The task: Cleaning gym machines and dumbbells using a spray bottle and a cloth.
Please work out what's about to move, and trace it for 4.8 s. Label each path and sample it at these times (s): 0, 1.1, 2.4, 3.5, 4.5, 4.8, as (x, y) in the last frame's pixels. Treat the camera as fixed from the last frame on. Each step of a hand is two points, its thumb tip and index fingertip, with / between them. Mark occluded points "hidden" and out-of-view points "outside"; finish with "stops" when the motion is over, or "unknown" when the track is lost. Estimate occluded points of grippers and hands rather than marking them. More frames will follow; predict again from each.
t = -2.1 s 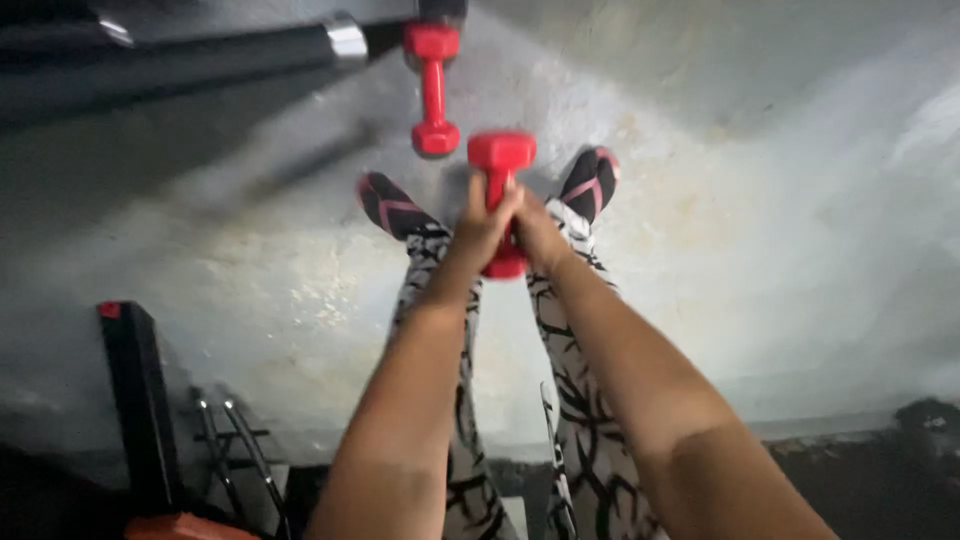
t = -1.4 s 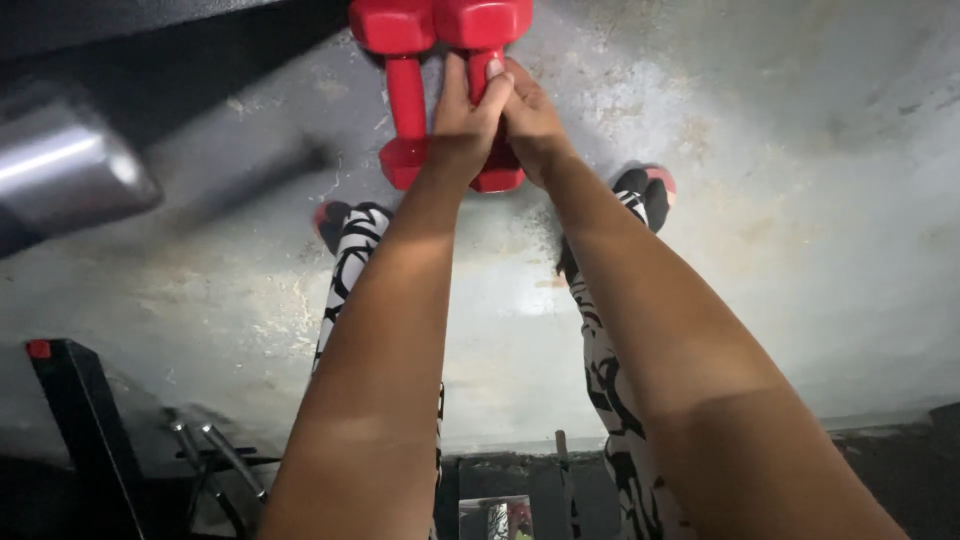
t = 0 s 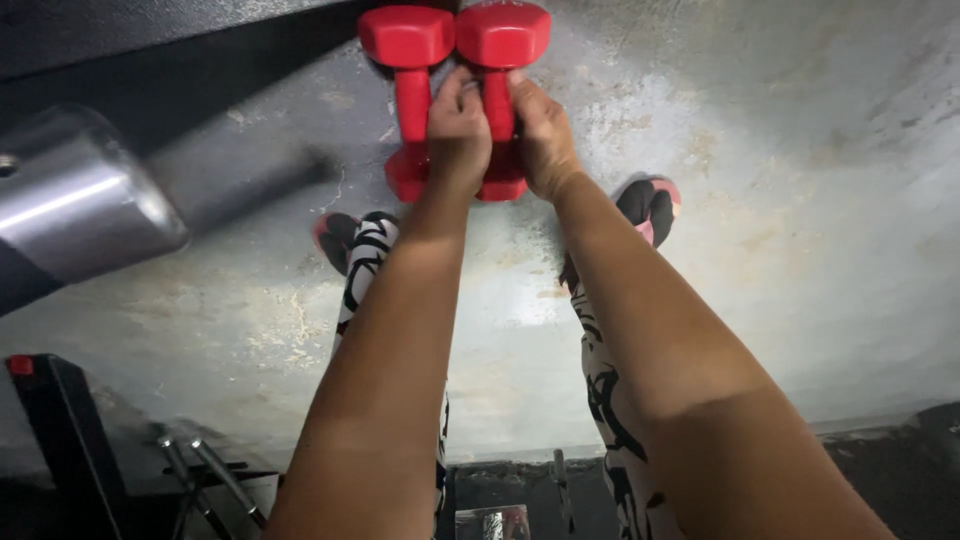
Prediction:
left hand: (468, 88)/(472, 61) (465, 189)/(466, 164) outside outside outside outside
right hand: (525, 73)/(490, 76) (558, 158)/(551, 173) outside outside outside outside

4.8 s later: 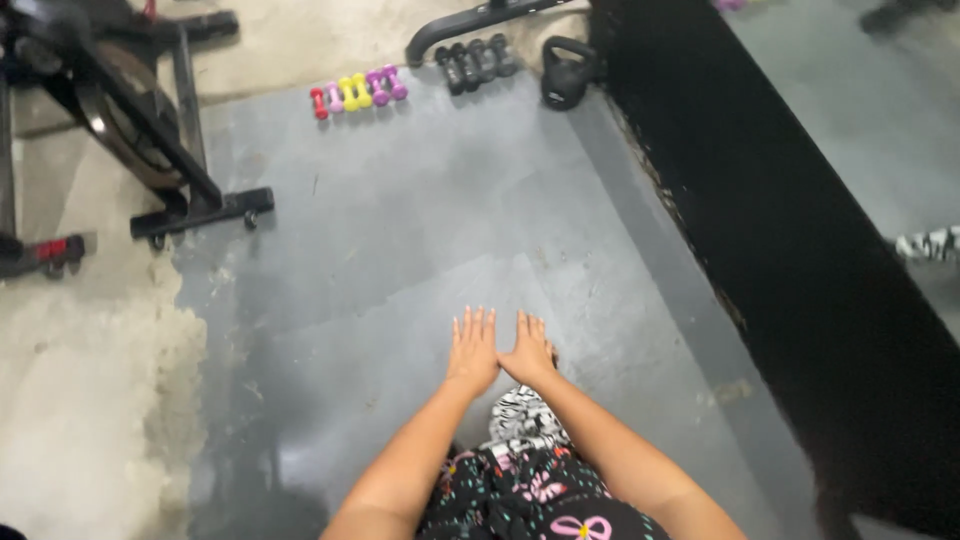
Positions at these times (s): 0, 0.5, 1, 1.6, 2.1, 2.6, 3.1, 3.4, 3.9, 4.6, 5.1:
black hex dumbbell: (449, 69) (449, 69) (449, 69) (449, 69) (449, 69) (449, 69) (449, 69) (449, 69) (449, 69) (449, 69) (459, 87)
left hand: (495, 354)/(489, 310) (547, 260)/(535, 217) (553, 184)/(548, 143) (490, 97)/(489, 57) (494, 30)/outside (495, 5)/outside outside outside outside (452, 46)/(433, 46) (455, 80)/(442, 80)
right hand: (494, 358)/(525, 313) (542, 258)/(562, 218) (546, 192)/(569, 165) (486, 106)/(513, 85) (489, 46)/(500, 27) (493, 21)/(499, 6) outside outside outside (457, 57)/(460, 62) (455, 89)/(461, 91)

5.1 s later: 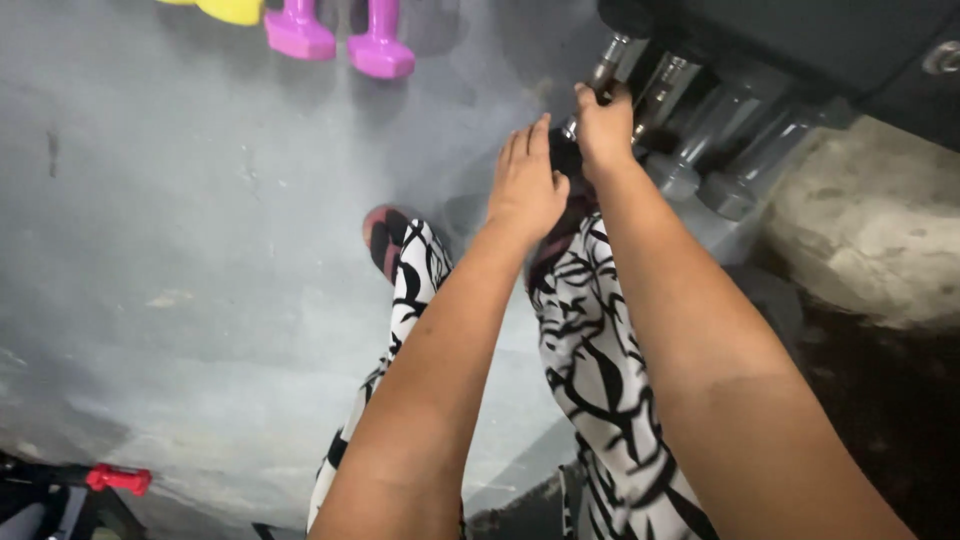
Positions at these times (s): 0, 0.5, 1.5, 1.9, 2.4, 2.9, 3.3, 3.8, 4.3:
black hex dumbbell: (597, 87) (551, 193) hidden hidden hidden hidden hidden hidden hidden
left hand: (558, 176)/(539, 113) (552, 192)/(517, 169) unknown
right hand: (581, 86)/(599, 82) (533, 202)/(530, 188) unknown

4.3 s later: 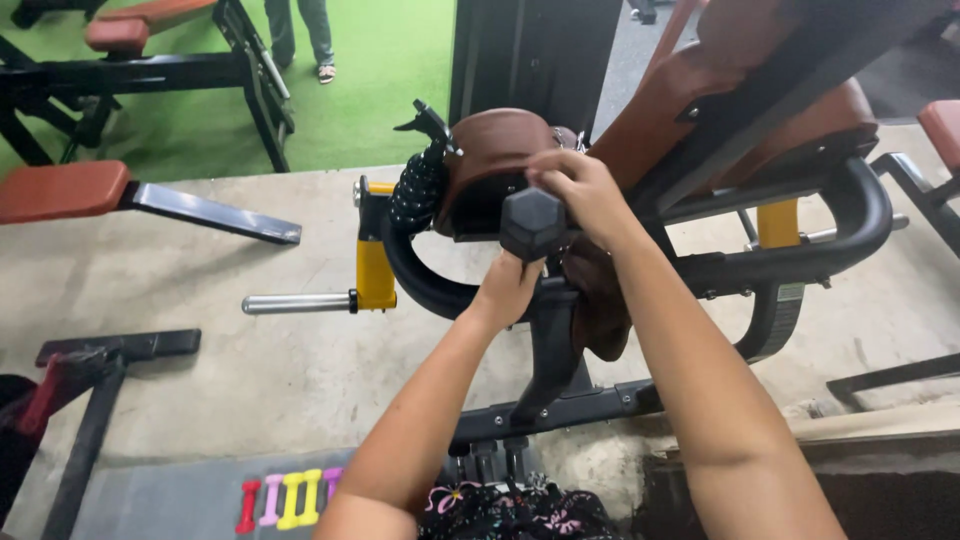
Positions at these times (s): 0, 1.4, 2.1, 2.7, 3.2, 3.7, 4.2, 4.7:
black ribbed spray bottle: (422, 180) (459, 158) (614, 246) (603, 263) (653, 324) (653, 321) (648, 314) (642, 297)
right hand: (547, 175)/(532, 165) (502, 107)/(510, 107) (635, 202)/(655, 209) (590, 232)/(592, 198) (614, 284)/(586, 260) (608, 278)/(587, 262) (605, 269)/(585, 251) (631, 261)/(605, 224)

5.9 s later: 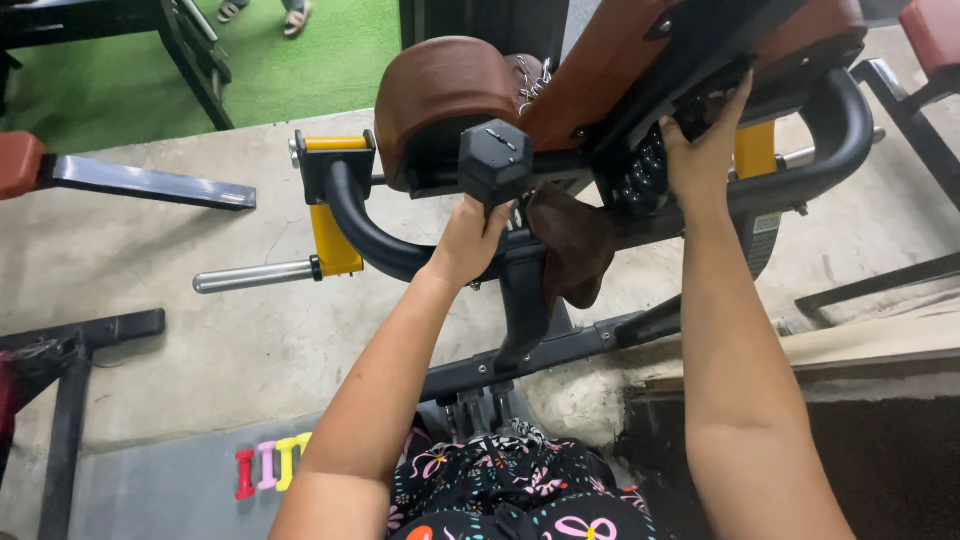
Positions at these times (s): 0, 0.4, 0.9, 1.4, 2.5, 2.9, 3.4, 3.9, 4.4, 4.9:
black hex dumbbell: (495, 175) (495, 177) (498, 178) (493, 181) (498, 184) (505, 192) (501, 190) (497, 187) (495, 181) (483, 164)
brown cloth: (571, 243) (571, 243) (555, 255) (484, 259) (512, 253) (533, 272) (559, 297) (532, 255) (522, 227) (498, 243)
left hand: (508, 203)/(504, 184) (508, 203)/(507, 189) (508, 209)/(506, 184) (505, 217)/(511, 197) (529, 230)/(530, 211) (518, 222)/(520, 213) (512, 225)/(520, 203) (515, 214)/(523, 190) (508, 206)/(505, 194) (504, 197)/(500, 185)
right hand: (667, 124)/(755, 69) (666, 143)/(744, 115) (570, 226)/(576, 219) (505, 185)/(506, 143) (471, 178)/(481, 147) (559, 144)/(554, 127) (477, 214)/(459, 180) (514, 113)/(515, 86) (481, 192)/(461, 161) (486, 122)/(478, 88)

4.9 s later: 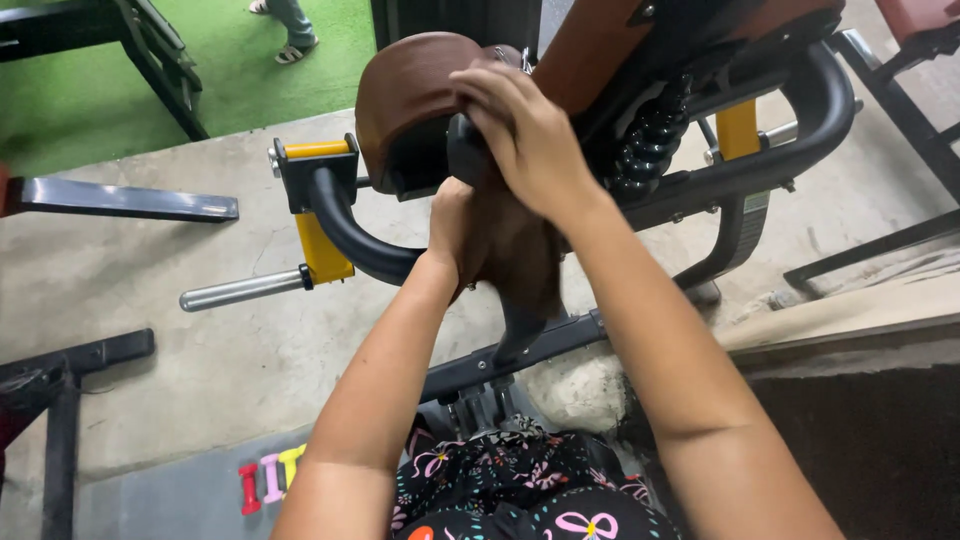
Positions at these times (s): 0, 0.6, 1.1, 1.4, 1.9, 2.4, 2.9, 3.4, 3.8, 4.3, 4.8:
black hex dumbbell: (473, 158) (494, 170) (498, 191) (501, 183) (502, 194) (506, 171) (502, 171) (530, 181) (511, 178) (525, 189) (512, 181)
brown cloth: (513, 240) (561, 193) (535, 221) (532, 250) (516, 276) (519, 272) (527, 150) (545, 238) (547, 174) (571, 206) (525, 240)
left hand: (495, 190)/(491, 177) (511, 200)/(502, 174) (512, 226)/(508, 193) (516, 222)/(510, 178) (525, 247)/(489, 166) (523, 143)/(500, 119) (493, 141)/(503, 123) (509, 152)/(523, 133) (488, 142)/(493, 101) (510, 150)/(531, 131) (492, 138)/(504, 126)
right hand: (475, 113)/(465, 78) (610, 127)/(615, 76) (540, 214)/(561, 156) (539, 229)/(535, 169) (495, 242)/(492, 215) (500, 244)/(518, 196) (525, 177)/(549, 107) (573, 190)/(588, 144) (530, 208)/(558, 147) (599, 169)/(599, 116) (541, 234)/(567, 175)

